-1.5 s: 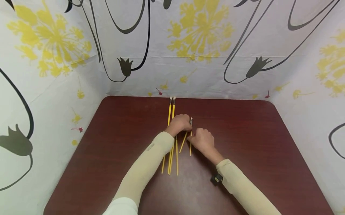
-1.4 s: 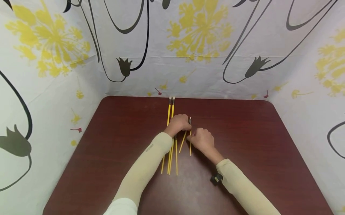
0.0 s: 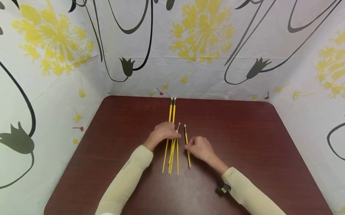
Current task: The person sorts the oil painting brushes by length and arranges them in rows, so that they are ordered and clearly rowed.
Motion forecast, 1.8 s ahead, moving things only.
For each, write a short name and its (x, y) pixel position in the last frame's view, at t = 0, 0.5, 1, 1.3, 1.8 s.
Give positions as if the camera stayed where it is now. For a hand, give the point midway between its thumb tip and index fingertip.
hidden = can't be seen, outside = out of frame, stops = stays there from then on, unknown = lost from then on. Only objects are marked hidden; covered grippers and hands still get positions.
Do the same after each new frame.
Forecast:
short yellow paintbrush: (175, 143) (161, 148) stops
short yellow paintbrush: (187, 146) (185, 150) (183, 153) stops
left hand: (179, 137) (166, 141) (164, 144) stops
right hand: (191, 148) (188, 152) (188, 155) stops

